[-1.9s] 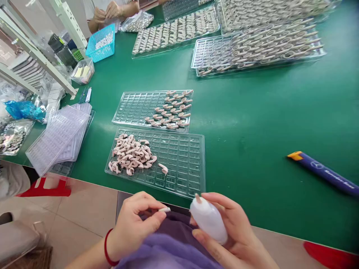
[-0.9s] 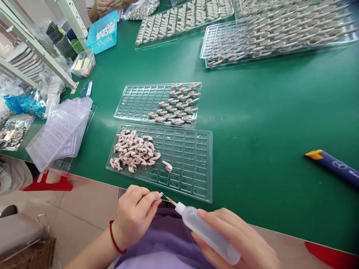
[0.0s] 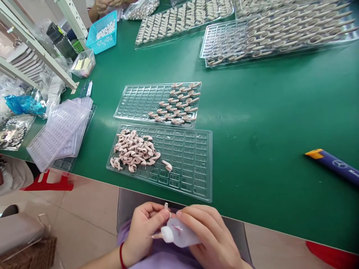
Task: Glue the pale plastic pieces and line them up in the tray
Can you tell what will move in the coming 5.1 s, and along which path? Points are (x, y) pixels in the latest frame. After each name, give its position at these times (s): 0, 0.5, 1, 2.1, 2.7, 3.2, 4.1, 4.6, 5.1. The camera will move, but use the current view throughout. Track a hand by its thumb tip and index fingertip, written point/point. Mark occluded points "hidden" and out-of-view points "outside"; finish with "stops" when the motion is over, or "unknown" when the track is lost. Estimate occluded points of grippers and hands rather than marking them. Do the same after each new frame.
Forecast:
translucent glue bottle: (182, 233) (185, 229) (185, 227) (253, 207) (255, 207) (256, 207) (214, 228) (207, 227) (206, 228)
pale plastic piece: (167, 207) (168, 205) (169, 204) (154, 99) (153, 104) (155, 106) stops
pale plastic piece: (168, 165) (168, 165) (168, 165) (168, 165) (168, 165) (168, 166) (157, 190) stops
left hand: (169, 211)/(167, 213) (173, 207)/(170, 212) (175, 206)/(173, 212) (149, 100)/(152, 100) (149, 110)/(151, 107) (178, 176)/(159, 166) (151, 192)/(157, 190) stops
right hand: (191, 219)/(178, 218) (192, 217)/(179, 215) (194, 216)/(179, 213) (225, 198)/(236, 193) (226, 199)/(238, 194) (224, 198)/(236, 192) (206, 226)/(204, 207) (199, 224)/(195, 205) (198, 225)/(195, 208)

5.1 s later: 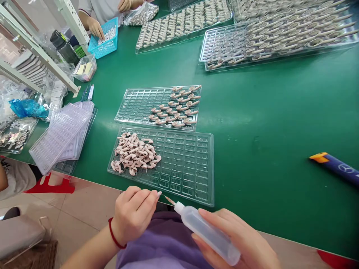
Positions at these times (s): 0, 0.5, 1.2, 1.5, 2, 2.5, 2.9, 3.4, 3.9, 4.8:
translucent glue bottle: (209, 234) (190, 246) (184, 238) (184, 234) (235, 248) (254, 208) (252, 205) (254, 206) (253, 205) (248, 237)
pale plastic piece: (159, 194) (166, 209) (168, 209) (169, 209) (171, 218) (168, 130) (161, 91) (156, 103) (159, 102) (166, 99)
pale plastic piece: hidden hidden hidden hidden hidden hidden hidden hidden (152, 134) (196, 224)
left hand: (153, 196)/(160, 193) (171, 213)/(170, 220) (173, 210)/(174, 218) (173, 208)/(174, 215) (177, 223)/(172, 219) (167, 136)/(167, 132) (158, 99)/(161, 95) (155, 108)/(153, 109) (151, 139)/(151, 139) (199, 237)/(193, 225)
right hand: (201, 231)/(197, 213) (192, 226)/(181, 221) (190, 222)/(178, 219) (191, 220)/(179, 217) (209, 227)/(215, 219) (225, 196)/(233, 194) (225, 196)/(232, 192) (227, 196)/(234, 193) (225, 196)/(232, 192) (206, 224)/(213, 222)

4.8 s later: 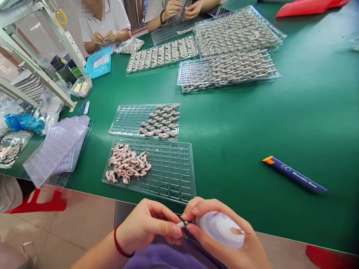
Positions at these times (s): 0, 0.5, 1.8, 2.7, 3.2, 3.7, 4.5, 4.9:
translucent glue bottle: (220, 229) (226, 237) (198, 238) (181, 245) (176, 239) (176, 238) (233, 207) (241, 205)
pale plastic piece: (182, 224) (187, 233) (152, 202) (159, 216) (159, 214) (160, 214) (141, 142) (152, 107)
left hand: (184, 234)/(181, 227) (191, 243)/(182, 235) (150, 205)/(154, 204) (164, 220)/(166, 223) (165, 215)/(168, 225) (165, 215)/(168, 224) (143, 146)/(146, 143) (147, 109)/(152, 109)
right hand: (190, 223)/(194, 219) (191, 233)/(198, 228) (193, 235)/(185, 218) (185, 231)/(172, 224) (183, 228)/(170, 223) (182, 227)/(169, 223) (209, 201)/(220, 195) (213, 198)/(223, 193)

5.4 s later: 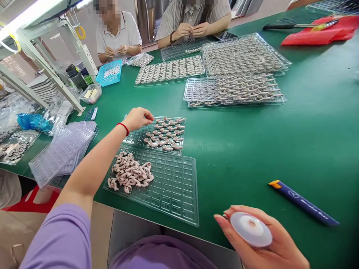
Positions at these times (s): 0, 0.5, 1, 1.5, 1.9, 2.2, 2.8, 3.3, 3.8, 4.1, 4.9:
translucent glue bottle: (251, 229) (245, 226) (241, 230) (202, 239) (198, 243) (198, 255) (198, 259) (199, 260) (181, 261) (176, 255) (179, 259)
pale plastic piece: hidden (133, 152) (162, 186) (174, 231) (156, 221) (151, 218) (153, 219) (153, 219) (160, 234) (160, 230) (161, 236)
left hand: (150, 124)/(152, 124) (136, 158)/(137, 157) (162, 186)/(157, 182) (171, 239)/(176, 227) (158, 228)/(163, 225) (154, 226)/(156, 225) (155, 227)/(157, 226) (155, 226)/(156, 225) (165, 237)/(165, 243) (165, 234)/(165, 241) (169, 242)/(167, 247)
right hand: (219, 219)/(231, 214) (215, 217)/(226, 210) (212, 221)/(221, 213) (179, 236)/(186, 223) (189, 246)/(193, 222) (191, 255)/(188, 234) (193, 256)/(186, 235) (194, 258)/(186, 236) (187, 249)/(172, 238) (186, 245)/(171, 238) (187, 248)/(174, 241)

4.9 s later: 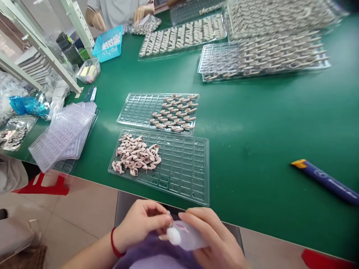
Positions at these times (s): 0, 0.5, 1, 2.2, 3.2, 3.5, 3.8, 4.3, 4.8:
translucent glue bottle: (187, 235) (256, 211) (266, 212) (220, 212) (215, 234) (208, 235) (207, 235) (207, 235) (188, 243)
pale plastic piece: (169, 215) (154, 105) (159, 105) stops
pale plastic piece: hidden hidden hidden (190, 208) (160, 197) (160, 196) (160, 196) (160, 195) (166, 210)
left hand: (177, 220)/(174, 224) (149, 108)/(154, 108) (153, 106)/(157, 108) (190, 218)/(187, 205) (150, 201)/(160, 199) (149, 200)/(160, 198) (150, 199)/(160, 198) (150, 198)/(161, 196) (168, 213)/(170, 214)
right hand: (195, 225)/(182, 219) (222, 201)/(236, 194) (228, 202)/(242, 198) (193, 208)/(201, 199) (206, 233)/(206, 213) (200, 231)/(198, 213) (200, 230)/(196, 211) (200, 232)/(198, 215) (185, 228)/(180, 220)

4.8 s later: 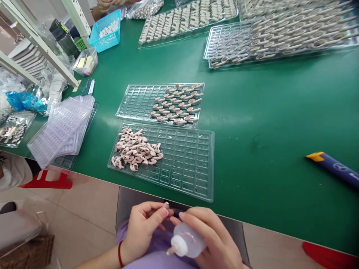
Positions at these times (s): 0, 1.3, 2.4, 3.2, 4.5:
translucent glue bottle: (189, 240) (184, 229) (261, 218) (258, 217) (205, 231)
pale plastic piece: (166, 206) (169, 205) (143, 117) stops
pale plastic piece: hidden hidden hidden (143, 142) (157, 194)
left hand: (169, 209)/(171, 210) (175, 209)/(176, 217) (138, 120)/(137, 122) (147, 138)/(139, 140) (150, 198)/(160, 195)
right hand: (185, 224)/(180, 217) (191, 217)/(178, 213) (224, 203)/(239, 199) (223, 203)/(237, 198) (198, 227)/(197, 213)

